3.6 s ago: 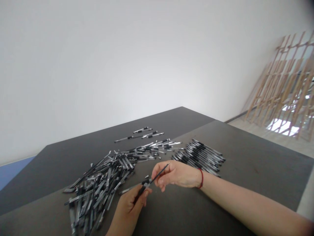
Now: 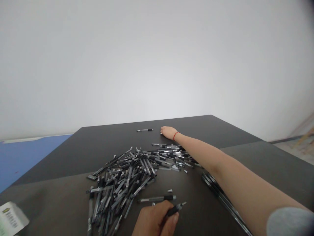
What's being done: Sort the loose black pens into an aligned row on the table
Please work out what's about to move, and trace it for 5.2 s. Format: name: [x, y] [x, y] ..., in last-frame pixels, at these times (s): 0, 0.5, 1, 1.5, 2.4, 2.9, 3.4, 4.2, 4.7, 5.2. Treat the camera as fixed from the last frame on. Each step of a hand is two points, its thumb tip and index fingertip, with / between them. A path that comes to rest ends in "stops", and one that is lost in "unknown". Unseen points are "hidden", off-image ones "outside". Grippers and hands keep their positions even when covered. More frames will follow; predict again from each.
silver pen tip cone: hidden hidden hidden hidden [202, 205] [194, 205] [191, 216] [187, 219] [186, 222] [187, 221]
right hand: [162, 136]/[161, 133] [160, 143]/[159, 139] [154, 145]/[154, 141] [146, 145]/[146, 142] [197, 193]/[195, 191] [191, 196]/[189, 194] [185, 206]/[186, 206] [185, 210]/[188, 217] [185, 215]/[186, 218] [186, 214]/[188, 219]

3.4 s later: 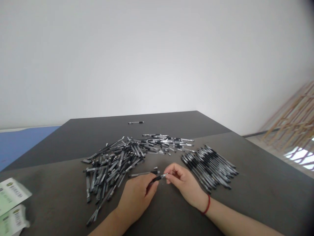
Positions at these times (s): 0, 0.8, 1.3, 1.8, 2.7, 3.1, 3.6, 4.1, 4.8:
silver pen tip cone: [166, 176] [165, 180] [164, 182] [165, 182] [166, 181] [166, 180] [165, 180] [168, 177] [160, 159]
right hand: [165, 175]/[167, 176] [166, 180]/[167, 184] [166, 183]/[166, 185] [166, 182]/[168, 186] [164, 183]/[167, 187] [165, 182]/[167, 185] [165, 181]/[167, 185] [165, 182]/[167, 183] [169, 161]/[165, 158]

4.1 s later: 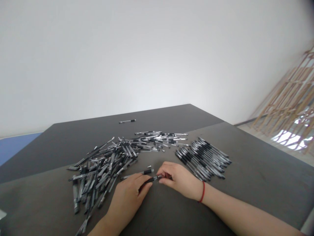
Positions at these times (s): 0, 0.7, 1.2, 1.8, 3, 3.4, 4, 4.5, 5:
silver pen tip cone: [160, 176] [151, 157] stops
right hand: [159, 181]/[161, 181] [162, 158]/[159, 155] [165, 151]/[163, 150] [163, 152]/[162, 151] [161, 175]/[161, 174] [160, 179]/[159, 180] stops

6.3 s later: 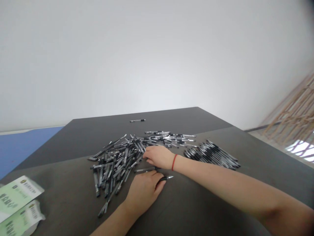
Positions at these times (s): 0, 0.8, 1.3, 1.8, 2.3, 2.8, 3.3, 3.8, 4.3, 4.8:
black gel pen: [161, 180] [159, 177] [164, 177] [163, 179] [174, 173] hidden hidden hidden hidden hidden
black gel pen: [148, 169] [148, 169] [148, 169] [148, 169] [148, 169] [157, 171] [157, 169] [156, 174] [154, 168] [168, 187]
clear pen cap: hidden [178, 172] [175, 174] [173, 176] [185, 166] hidden hidden hidden hidden hidden
left hand: [163, 181]/[164, 180] [160, 178]/[163, 176] [159, 180]/[165, 175] [160, 181]/[164, 179] [156, 174]/[160, 168] [153, 173]/[157, 173] [153, 173]/[158, 171] [156, 175]/[157, 175] [154, 171]/[156, 174] [168, 193]/[167, 193]
right hand: [148, 161]/[146, 160] [182, 172]/[178, 173] [174, 177]/[170, 178] [173, 178]/[169, 179] [184, 169]/[182, 168] [179, 168]/[174, 168] [183, 167]/[181, 169] [162, 165]/[161, 164] [163, 162]/[162, 164] [153, 159]/[153, 160]

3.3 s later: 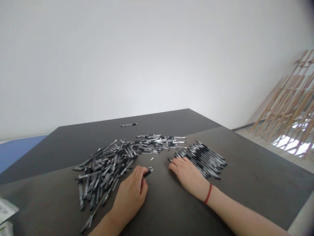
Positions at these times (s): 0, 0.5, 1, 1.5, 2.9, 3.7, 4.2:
black gel pen: [145, 175] [145, 180] [141, 174] [156, 193] [152, 196] [147, 181] [147, 181]
pen ink refill: hidden hidden hidden hidden hidden [175, 167] [167, 166]
left hand: [143, 179]/[148, 176] [146, 181]/[147, 180] [144, 176]/[145, 180] [158, 198]/[157, 198] [157, 197]/[157, 196] [151, 184]/[151, 187] [150, 183]/[151, 187]
right hand: [173, 170]/[172, 172] [153, 169]/[152, 169] [154, 166]/[153, 168] [144, 164]/[143, 165] [96, 184]/[98, 184] [174, 171]/[170, 169] [169, 164]/[166, 167]

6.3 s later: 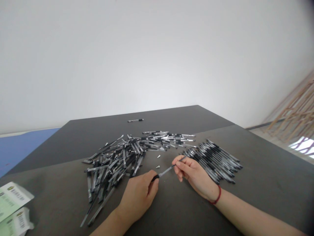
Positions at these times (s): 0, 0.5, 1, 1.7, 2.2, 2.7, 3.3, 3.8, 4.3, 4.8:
black gel pen: [154, 179] [154, 179] [155, 180] [153, 172] [150, 173] [138, 164] [151, 169] [153, 174] [156, 179] [158, 181]
pen ink refill: [174, 166] [165, 172] hidden hidden hidden hidden hidden hidden hidden hidden
silver pen tip cone: [158, 156] [158, 156] [158, 156] [174, 155] [162, 166] [149, 178] [162, 173] [172, 169] [167, 173] [166, 177]
left hand: [157, 180]/[156, 185] [156, 180]/[156, 185] [158, 181]/[158, 184] [151, 176]/[157, 171] [151, 173]/[155, 172] [143, 165]/[145, 165] [151, 172]/[155, 171] [154, 178]/[156, 176] [156, 182]/[158, 182] [157, 184]/[159, 183]
right hand: [177, 162]/[173, 164] [169, 172]/[166, 165] [166, 161]/[161, 159] [168, 159]/[165, 161] [168, 169]/[163, 169] [138, 225]/[141, 205] [155, 225]/[153, 223] [174, 173]/[171, 169] [169, 176]/[164, 169] [167, 180]/[166, 178]

